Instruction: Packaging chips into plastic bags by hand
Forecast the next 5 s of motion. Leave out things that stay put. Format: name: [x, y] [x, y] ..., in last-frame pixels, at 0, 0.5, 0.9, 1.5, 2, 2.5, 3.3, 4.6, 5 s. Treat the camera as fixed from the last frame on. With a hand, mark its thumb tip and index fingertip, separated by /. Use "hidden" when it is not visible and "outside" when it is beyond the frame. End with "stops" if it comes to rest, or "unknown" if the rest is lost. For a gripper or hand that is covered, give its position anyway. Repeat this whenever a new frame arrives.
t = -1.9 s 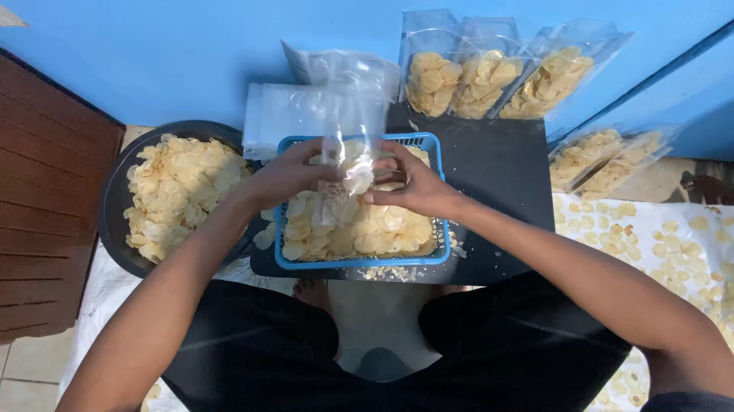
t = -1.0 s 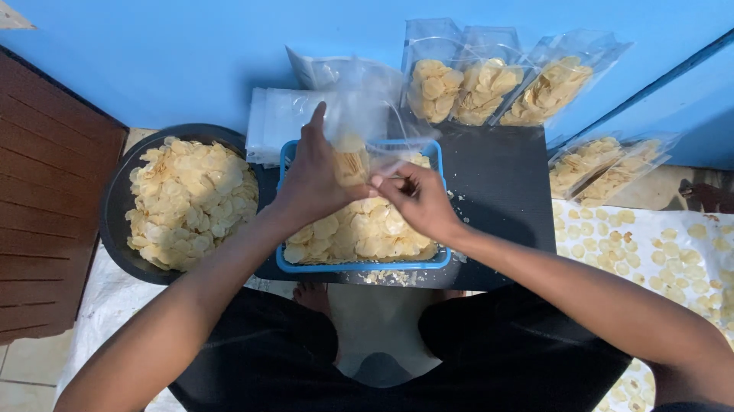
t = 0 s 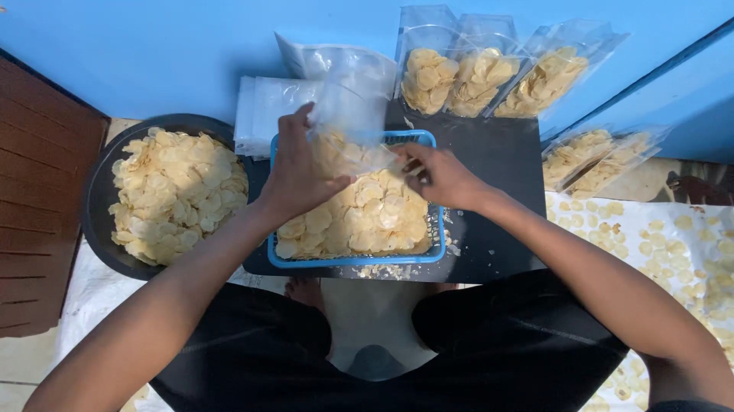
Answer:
clear plastic pouch: [347, 132] [360, 151] [358, 145] [369, 132] [352, 135] [350, 153] [352, 158] [359, 161] [351, 161]
left hand: [349, 180]/[312, 103] [369, 182]/[343, 86] [359, 177]/[348, 92] [390, 157]/[372, 83] [348, 116]/[354, 114] [344, 133]/[346, 123] [341, 133]/[343, 101] [355, 135]/[346, 160] [338, 127]/[333, 159]
right hand: [410, 178]/[396, 159] [395, 183]/[369, 158] [408, 192]/[399, 185] [389, 183]/[383, 170] [375, 175]/[382, 172] [412, 191]/[409, 188] [394, 192]/[383, 176] [422, 122]/[410, 106] [397, 232]/[387, 198]

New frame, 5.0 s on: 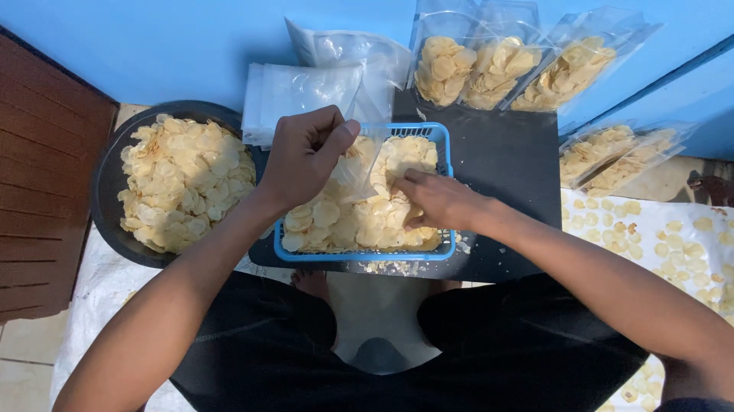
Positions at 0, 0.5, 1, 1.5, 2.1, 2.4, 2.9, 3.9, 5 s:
clear plastic pouch: [360, 154] [361, 153] [366, 155] [372, 155] [376, 155] [391, 155] [384, 164] [366, 163] [369, 170]
pair of pale chips: hidden [435, 163] [432, 107] [422, 131] hidden hidden hidden hidden hidden
left hand: [348, 119]/[342, 153] [349, 116]/[345, 150] [361, 126]/[354, 158] [371, 126]/[358, 158] [374, 133]/[348, 160] [381, 145]/[356, 157] [392, 206]/[389, 110] [383, 217]/[375, 135] [355, 157]/[365, 148]
right hand: [406, 228]/[396, 192] [429, 166]/[428, 167] [434, 118]/[438, 119] [425, 136]/[429, 145] [424, 129]/[406, 113] [432, 124]/[424, 114] [384, 179]/[382, 146] [423, 199]/[420, 197] [432, 119]/[442, 96]

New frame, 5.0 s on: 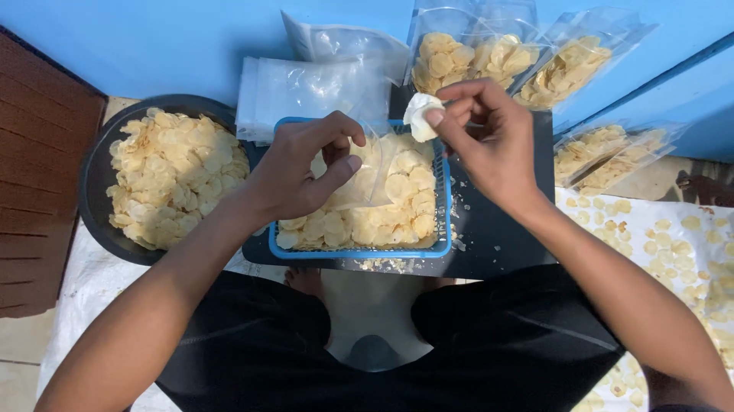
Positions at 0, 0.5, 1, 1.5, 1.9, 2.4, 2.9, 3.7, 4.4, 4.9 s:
pale round chip: hidden hidden hidden hidden hidden hidden hidden [421, 152] [419, 110] hidden
left hand: [353, 153]/[363, 144] [355, 146]/[364, 147] [344, 132]/[345, 140] [338, 144]/[347, 136] [341, 148]/[352, 129] [352, 153]/[363, 120] [346, 153]/[357, 116] [346, 151]/[359, 120] [352, 151]/[363, 118] [353, 147]/[364, 116]
right hand: [430, 115]/[441, 92] [412, 129]/[411, 126] [424, 172]/[425, 167] [408, 192]/[398, 177] [421, 143]/[417, 120] [399, 147]/[393, 119] [416, 179]/[410, 163] [424, 154]/[419, 144] [416, 124]/[426, 122] [419, 121]/[407, 126]

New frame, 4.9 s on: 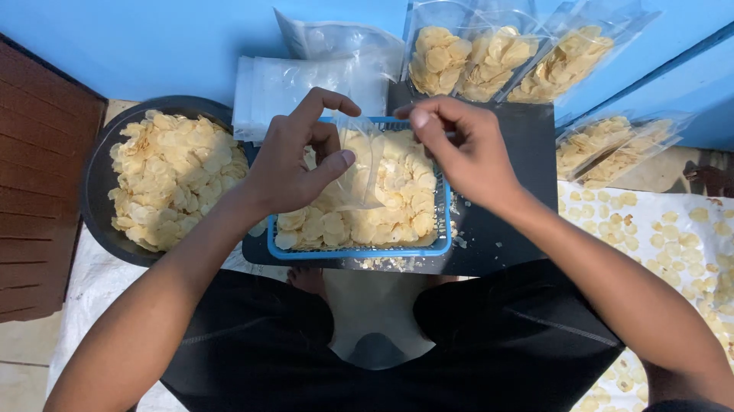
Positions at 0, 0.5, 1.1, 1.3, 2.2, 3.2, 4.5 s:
pale round chip: hidden hidden [421, 149] [414, 133] hidden hidden hidden
right hand: [412, 120]/[401, 125] [422, 187]/[424, 181] [423, 152]/[416, 144] [421, 136]/[413, 113] [405, 183]/[403, 171] [419, 133]/[412, 121] [410, 190]/[409, 191]

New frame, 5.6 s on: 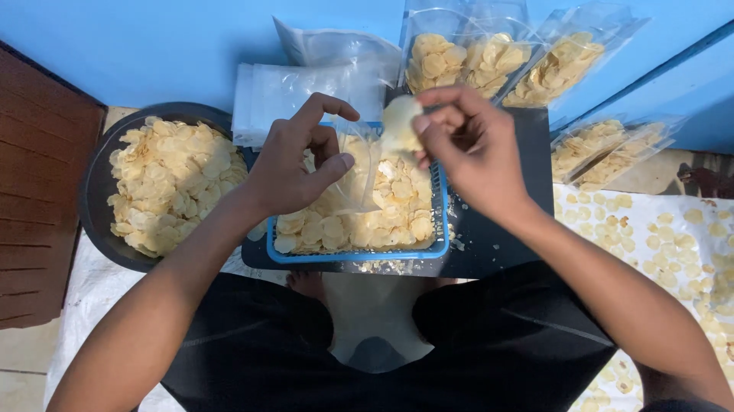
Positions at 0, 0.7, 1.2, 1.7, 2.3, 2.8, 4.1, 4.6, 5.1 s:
pale round chip: hidden hidden [409, 178] [406, 159] hidden hidden hidden hidden hidden
right hand: [420, 124]/[415, 101] [405, 182]/[396, 182] [408, 179]/[400, 173] [396, 169]/[390, 154] [409, 140]/[388, 100] [376, 203]/[372, 191] [397, 197]/[387, 183] [399, 149]/[406, 124] [399, 135]/[393, 122]

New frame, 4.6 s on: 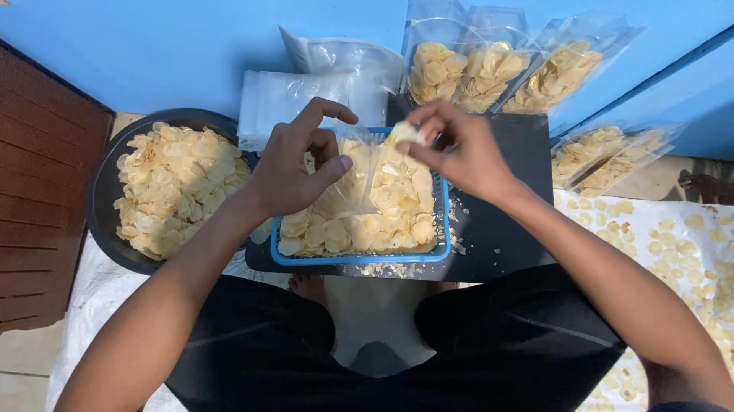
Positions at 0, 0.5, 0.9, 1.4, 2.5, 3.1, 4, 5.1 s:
pale round chip: hidden hidden hidden [430, 145] [416, 147] [362, 159] hidden hidden
right hand: [402, 151]/[409, 126] [403, 136]/[397, 124] [427, 174]/[423, 170] [428, 145]/[422, 138] [409, 150]/[417, 151] [397, 148]/[383, 107] [421, 175]/[418, 168] [416, 179]/[413, 167]

